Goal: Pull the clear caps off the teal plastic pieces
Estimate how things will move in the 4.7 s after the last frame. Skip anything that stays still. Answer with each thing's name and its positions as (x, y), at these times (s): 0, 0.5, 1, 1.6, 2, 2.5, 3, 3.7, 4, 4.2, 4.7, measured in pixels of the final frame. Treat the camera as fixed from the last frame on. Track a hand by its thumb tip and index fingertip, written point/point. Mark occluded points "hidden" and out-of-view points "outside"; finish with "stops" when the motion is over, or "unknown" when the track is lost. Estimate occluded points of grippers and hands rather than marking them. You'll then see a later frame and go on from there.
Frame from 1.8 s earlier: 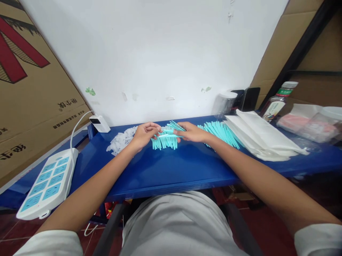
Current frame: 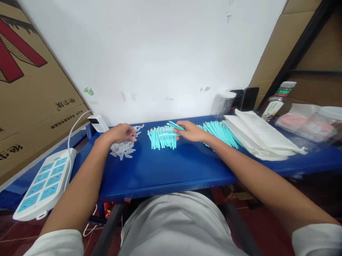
bunch of teal plastic pieces: (175, 129) (174, 131) (174, 132) (174, 131) (174, 132) (172, 138) stops
left hand: (137, 141)/(135, 137) (138, 144)/(134, 142) (144, 133)/(141, 131) (146, 130)/(143, 132) (143, 123)/(139, 130) (159, 125)/(153, 135) (161, 126)/(154, 136) (158, 121)/(157, 134) (154, 125)/(155, 133) (154, 125)/(157, 129) (154, 128)/(153, 130)
right hand: (173, 131)/(180, 132) (173, 133)/(178, 133) (173, 133)/(178, 134) (173, 132)/(179, 134) (172, 134)/(176, 134) (169, 138)/(175, 140) (168, 136)/(177, 138) (167, 132)/(172, 135) (168, 133)/(173, 137) (168, 132)/(173, 136) (168, 135)/(174, 138)

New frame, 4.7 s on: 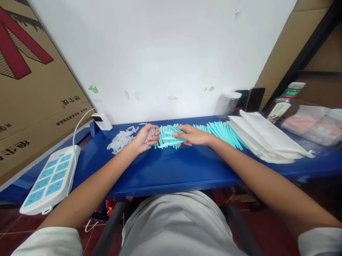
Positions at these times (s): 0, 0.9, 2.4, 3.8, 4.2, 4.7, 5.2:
left hand: (157, 127)/(156, 129) (143, 128)/(146, 130) (158, 166)/(155, 163) (166, 138)/(160, 142) (166, 133)/(163, 135) (163, 132)/(164, 134) (166, 131)/(164, 131)
right hand: (171, 135)/(178, 138) (172, 137)/(181, 137) (172, 137)/(182, 136) (175, 143)/(179, 143) (174, 143)/(179, 143) (174, 142)/(180, 142) (174, 137)/(179, 139)

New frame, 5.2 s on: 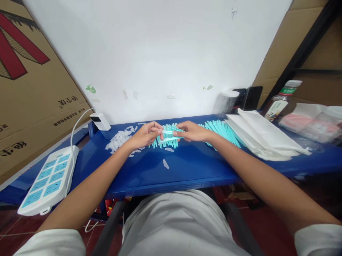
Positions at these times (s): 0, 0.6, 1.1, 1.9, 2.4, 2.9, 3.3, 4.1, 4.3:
left hand: (164, 131)/(163, 131) (163, 129)/(160, 129) (166, 132)/(161, 132) (165, 132)/(159, 136) (162, 148)/(158, 147) (164, 151)/(159, 151) (164, 130)/(159, 133) (167, 134)/(164, 132) (167, 134)/(163, 133)

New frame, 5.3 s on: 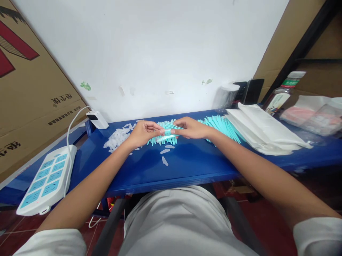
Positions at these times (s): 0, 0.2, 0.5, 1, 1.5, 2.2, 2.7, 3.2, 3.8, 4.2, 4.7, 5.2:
bunch of teal plastic pieces: (172, 131) (172, 130) (171, 130) (172, 128) (176, 127) (179, 129) (179, 131) (180, 136) (179, 133) (178, 133) (176, 133) (172, 132)
clear plastic cap: (169, 146) (169, 146) (169, 146) (169, 146) (169, 146) (172, 148) (162, 138) (165, 130) (166, 126) (167, 127) (167, 125) hidden
left hand: (166, 133)/(163, 132) (167, 133)/(165, 132) (166, 133)/(164, 132) (151, 118)/(147, 127) (168, 147)/(166, 144) (172, 151)/(169, 150) (165, 139)/(164, 141) (165, 132)/(166, 133) (165, 132)/(166, 126) (164, 131)/(166, 126) (165, 129)/(166, 124) (164, 126)/(165, 123)
right hand: (170, 133)/(176, 135) (169, 135)/(177, 136) (168, 134)/(176, 136) (170, 130)/(178, 133) (175, 129)/(182, 131) (176, 131)/(183, 133) (177, 121)/(182, 133) (176, 133)/(190, 137) (175, 129)/(180, 140) (174, 128)/(181, 138) (173, 129)/(186, 135) (171, 126)/(180, 137)

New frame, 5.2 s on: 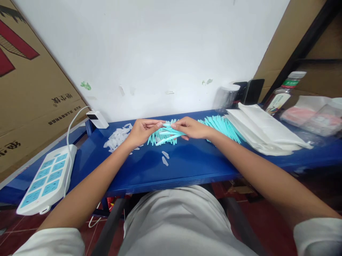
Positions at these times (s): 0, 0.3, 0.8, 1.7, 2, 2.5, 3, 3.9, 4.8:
bunch of teal plastic pieces: (173, 132) (171, 132) (171, 134) (176, 124) (174, 126) (173, 127) (172, 126) (174, 122) (173, 123)
left hand: (164, 126)/(165, 123) (165, 126)/(166, 126) (166, 129)/(166, 129) (159, 140)/(159, 137) (160, 143)/(156, 141) (161, 133)/(157, 135) (159, 124)/(157, 124) (159, 124)/(157, 123) (160, 125)/(160, 125)
right hand: (171, 126)/(180, 137) (169, 128)/(183, 134) (168, 131)/(182, 137) (174, 119)/(186, 127) (173, 121)/(186, 128) (173, 123)/(184, 130) (174, 127)/(177, 131) (173, 121)/(175, 122) (173, 120)/(176, 121)

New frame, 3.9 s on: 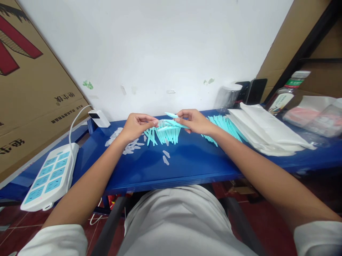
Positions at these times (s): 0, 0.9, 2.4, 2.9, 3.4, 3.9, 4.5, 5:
clear plastic cap: (166, 154) (166, 154) (166, 154) (166, 154) (166, 154) (168, 154) (170, 146) (163, 123)
left hand: (160, 123)/(158, 123) (161, 124)/(161, 124) (163, 126)/(162, 125) (163, 124)/(163, 124) (162, 123)/(157, 130) (167, 155)/(168, 151) (170, 149)/(168, 148) (162, 126)/(160, 123)

